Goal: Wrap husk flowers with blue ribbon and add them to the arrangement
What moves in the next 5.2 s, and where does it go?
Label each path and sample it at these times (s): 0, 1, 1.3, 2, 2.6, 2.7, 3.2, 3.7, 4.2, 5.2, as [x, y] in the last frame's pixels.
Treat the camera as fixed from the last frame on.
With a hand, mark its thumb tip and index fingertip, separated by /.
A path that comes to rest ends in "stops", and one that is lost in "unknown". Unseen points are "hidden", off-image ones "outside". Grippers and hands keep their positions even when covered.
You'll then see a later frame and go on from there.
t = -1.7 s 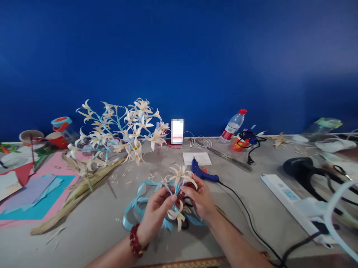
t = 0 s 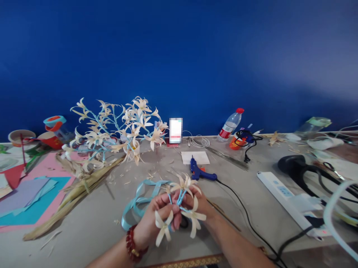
husk flower sprig with blue stem: [177, 205] [178, 205] [178, 204] [179, 205] [178, 200] [177, 199] [177, 196] [177, 195] [170, 191] [170, 189]
tangled bundle of light blue ribbon: hidden hidden hidden hidden hidden hidden [201, 158] [201, 158] [201, 158] [199, 146]
left hand: [179, 205]/[178, 209] [179, 206]/[172, 208] [179, 206]/[174, 211] [179, 206]/[176, 217] [179, 200]/[176, 202] [179, 199]/[177, 202] [175, 196]/[177, 198] [175, 197]/[175, 198] [168, 192]/[168, 193] [168, 190]/[169, 190]

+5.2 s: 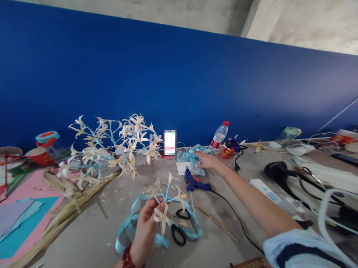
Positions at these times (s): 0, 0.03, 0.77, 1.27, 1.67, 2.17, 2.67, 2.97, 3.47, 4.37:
husk flower sprig with blue stem: [166, 202] [165, 202] [166, 202] [165, 202] [165, 202] [164, 203] [167, 205] [166, 207] [167, 206] [170, 210]
tangled bundle of light blue ribbon: [191, 157] [191, 157] [194, 150] [195, 147] [195, 152] stops
left hand: [163, 203]/[165, 204] [163, 203]/[164, 203] [164, 203]/[165, 204] [163, 203]/[163, 203] [163, 203]/[163, 203] [164, 204]/[162, 204] [167, 207]/[164, 214] [166, 207]/[166, 216] [167, 208]/[166, 216] [169, 209]/[169, 215]

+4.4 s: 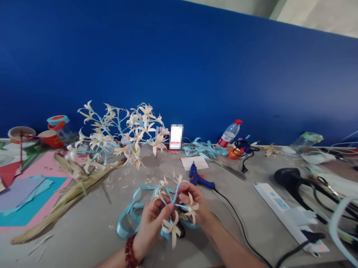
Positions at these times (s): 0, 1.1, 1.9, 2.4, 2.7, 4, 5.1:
husk flower sprig with blue stem: [174, 204] [174, 202] [175, 199] [171, 193] stops
left hand: [173, 203]/[172, 208] [175, 202]/[173, 207] [172, 201]/[173, 201] [168, 195]/[165, 196] [167, 195]/[163, 194] [168, 196]/[167, 194] [167, 200]/[168, 200]
right hand: [180, 197]/[180, 193] [178, 201]/[179, 197] [179, 195]/[181, 194] [174, 199]/[175, 194] [170, 207]/[169, 196] [170, 205]/[174, 201] [170, 205]/[174, 202]

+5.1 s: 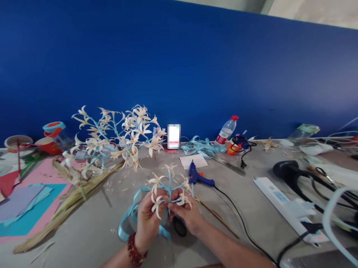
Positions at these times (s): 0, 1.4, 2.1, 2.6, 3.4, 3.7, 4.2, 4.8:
husk flower sprig with blue stem: [169, 192] [168, 191] [167, 189] [167, 189] [168, 192] [168, 192] [167, 198] [179, 214]
left hand: [166, 201]/[167, 201] [168, 196]/[166, 194] [163, 195]/[163, 193] [165, 195]/[163, 195] [166, 196]/[165, 197] [166, 196]/[166, 196] [165, 199]/[168, 191] [174, 216]/[174, 213]
right hand: [169, 205]/[174, 202] [172, 200]/[173, 201] [174, 194]/[172, 196] [225, 170]/[229, 177] [314, 173]/[317, 175] [260, 170]/[279, 160] [188, 183]/[192, 164] [205, 174]/[189, 164]

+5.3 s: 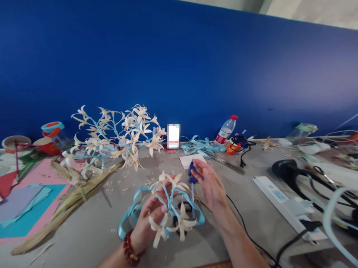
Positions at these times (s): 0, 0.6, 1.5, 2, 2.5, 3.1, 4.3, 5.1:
husk flower sprig with blue stem: [170, 205] [182, 219] [172, 195] [175, 196] [175, 196] [176, 197] [174, 202] [175, 201]
left hand: [168, 205]/[170, 195] [178, 220]/[179, 218] [169, 199]/[169, 189] [171, 200]/[170, 196] [170, 201]/[170, 200] [171, 203]/[173, 206] [174, 201]/[171, 198] [174, 201]/[171, 200]
right hand: [204, 170]/[197, 163] [205, 169]/[187, 166] [181, 186]/[182, 188] [176, 201]/[176, 198] [175, 203]/[177, 198] [174, 204]/[177, 200] [182, 192]/[181, 188] [181, 195]/[181, 194]

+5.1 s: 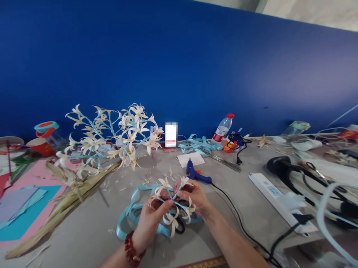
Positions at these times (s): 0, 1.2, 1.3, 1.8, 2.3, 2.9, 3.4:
husk flower sprig with blue stem: [172, 199] [167, 195] [166, 194] [165, 194] [166, 194] [152, 187] [151, 200]
husk flower sprig with green stem: hidden [269, 189] [269, 189] [258, 190] [250, 186] [195, 179] [189, 171]
left hand: [171, 200]/[169, 199] [165, 195]/[161, 191] [165, 195]/[161, 191] [163, 195]/[160, 191] [165, 195]/[161, 190] [151, 191]/[150, 191] [151, 199]/[153, 200]

